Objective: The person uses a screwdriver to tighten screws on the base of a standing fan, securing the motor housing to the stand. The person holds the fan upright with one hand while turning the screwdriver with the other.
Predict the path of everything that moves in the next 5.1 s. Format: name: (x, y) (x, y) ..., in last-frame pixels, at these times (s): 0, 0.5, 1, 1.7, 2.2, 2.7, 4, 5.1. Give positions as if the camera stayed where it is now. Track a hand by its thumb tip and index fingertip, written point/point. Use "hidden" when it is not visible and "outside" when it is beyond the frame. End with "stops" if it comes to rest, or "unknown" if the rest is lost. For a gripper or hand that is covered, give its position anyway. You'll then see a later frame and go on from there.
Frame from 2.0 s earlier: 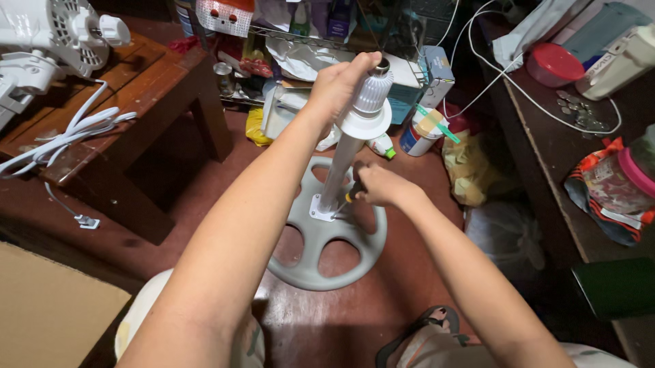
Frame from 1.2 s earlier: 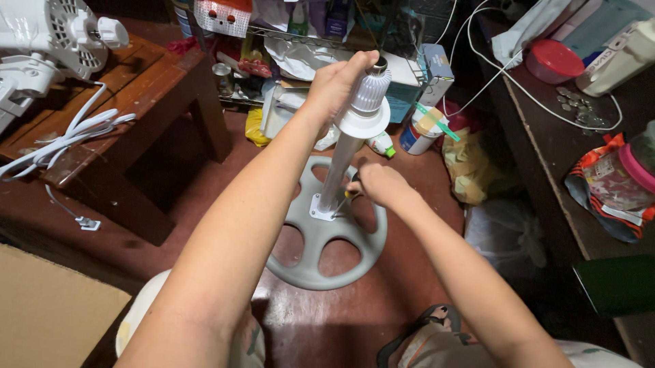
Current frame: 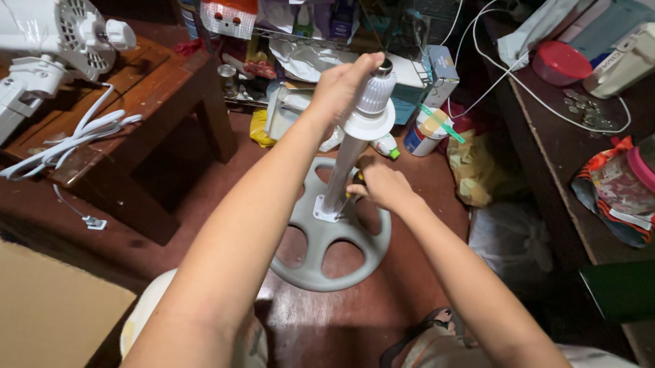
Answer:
fan stand with white pole and round grey base: (336, 188) (340, 183) (341, 185) (348, 191) (348, 183) (347, 186) (346, 191) (345, 195)
black and yellow screwdriver: (350, 194) (355, 187) (376, 184) (397, 188) (404, 186) (406, 186) (371, 200) (359, 206)
left hand: (377, 57)/(379, 77) (363, 97)/(341, 79) (360, 140)/(349, 116) (368, 129)/(354, 113) (372, 123)/(366, 110) (371, 139)/(373, 127) (345, 93)/(353, 104) (378, 83)/(371, 92)
right hand: (349, 190)/(359, 165) (355, 183)/(365, 163) (382, 176)/(395, 160) (403, 179)/(415, 168) (412, 175)/(426, 165) (416, 177)/(430, 166) (379, 196)/(383, 177) (369, 206)/(365, 185)

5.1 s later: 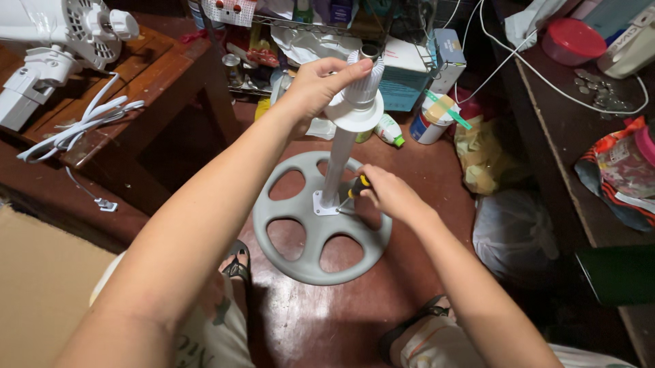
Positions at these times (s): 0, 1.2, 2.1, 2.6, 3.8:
right hand: (362, 194)/(359, 173) (354, 177)/(374, 170) (353, 177)/(365, 170) (350, 177)/(366, 168) (346, 179)/(372, 170)

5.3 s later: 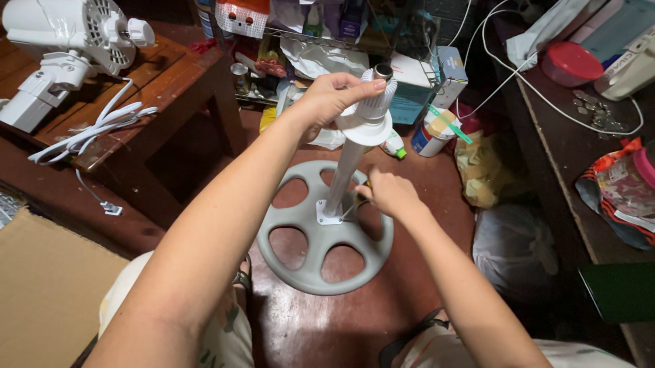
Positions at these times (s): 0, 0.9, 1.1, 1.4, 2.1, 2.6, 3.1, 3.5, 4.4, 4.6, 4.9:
black and yellow screwdriver: (357, 198) (356, 200) (356, 200) (355, 199) (394, 231) (348, 287) (360, 297) (366, 295) (401, 265) (398, 263) (383, 267)
left hand: (380, 87)/(370, 97) (380, 87)/(368, 96) (381, 87)/(370, 97) (379, 88)/(374, 98) (381, 89)/(373, 102) (382, 87)/(377, 97) (386, 106)/(378, 97) (386, 123)/(382, 97) (391, 122)/(356, 98) stops
right hand: (361, 191)/(377, 183) (357, 193)/(377, 185) (358, 193)/(380, 183) (357, 191)/(377, 183) (418, 186)/(405, 199) (312, 294)/(312, 283) (331, 289)/(327, 277) (335, 292)/(332, 281) (372, 266)/(368, 266) (369, 266)/(364, 263) (342, 268)/(355, 247)

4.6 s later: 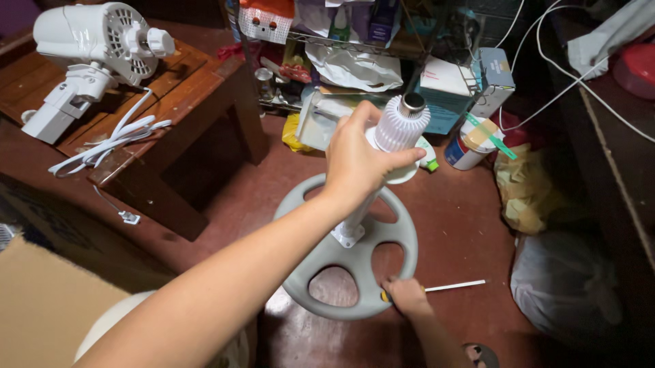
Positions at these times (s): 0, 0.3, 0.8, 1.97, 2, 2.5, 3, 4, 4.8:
black and yellow screwdriver: (425, 290) (407, 296) (407, 292) (402, 223) (402, 225) (384, 229) (378, 231) (374, 224) (377, 230)
right hand: (392, 291)/(386, 286) (361, 293)/(377, 270) (371, 288)/(382, 267) (388, 231)/(402, 214) (390, 229)/(405, 212) (389, 221)/(404, 205) (381, 225)/(395, 210) (369, 217)/(391, 207) (384, 219)/(386, 205)

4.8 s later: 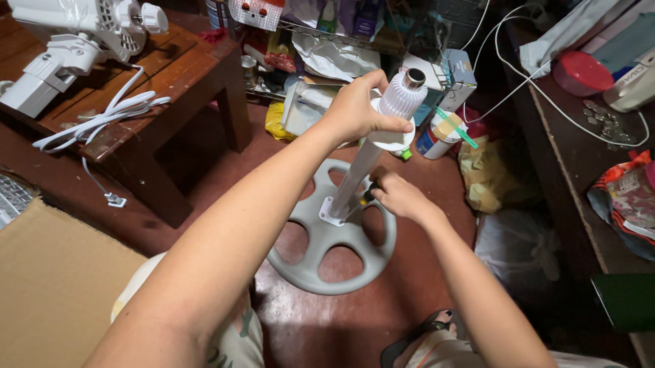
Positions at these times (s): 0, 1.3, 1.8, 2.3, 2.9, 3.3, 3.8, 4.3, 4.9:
fan stand with white pole and round grey base: (346, 190) (350, 188) (351, 189) (345, 187) (346, 187) (343, 186) (343, 191) (346, 193) (346, 173)
black and yellow screwdriver: (364, 200) (371, 203) (404, 212) (332, 274) (325, 277) (350, 273) (369, 253) (387, 245) (377, 238)
left hand: (407, 131)/(381, 99) (404, 132)/(404, 96) (405, 133)/(407, 98) (405, 130)/(402, 98) (404, 131)/(400, 101) (411, 124)/(392, 90) (414, 106)/(379, 80) (414, 96)/(369, 78) (418, 101)/(374, 79)
right hand: (371, 189)/(372, 179) (375, 190)/(394, 186) (417, 176)/(413, 183) (300, 284)/(298, 264) (294, 273)/(294, 268) (320, 278)/(315, 273) (343, 265)/(336, 261) (363, 262)/(357, 260) (360, 246)/(354, 237)

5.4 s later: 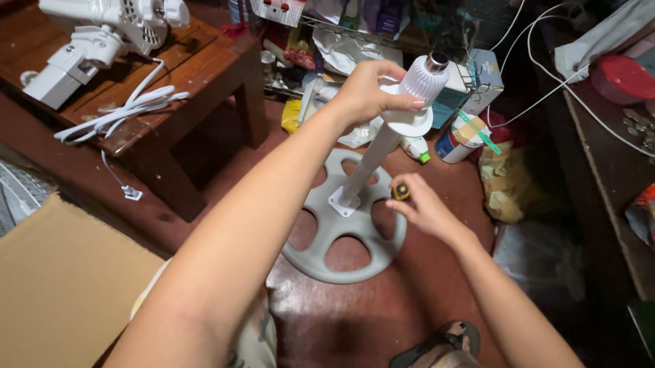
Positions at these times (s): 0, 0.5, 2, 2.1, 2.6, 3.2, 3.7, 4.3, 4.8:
black and yellow screwdriver: (400, 194) (379, 191) (369, 189) (368, 189) (372, 192) stops
right hand: (389, 205)/(395, 186) (383, 186)/(399, 173) (366, 187)/(379, 168) (364, 187)/(383, 171) (379, 175)/(392, 177) (384, 184)/(396, 180) (373, 187)/(388, 184) (382, 186)/(379, 162) (378, 193)/(375, 174)

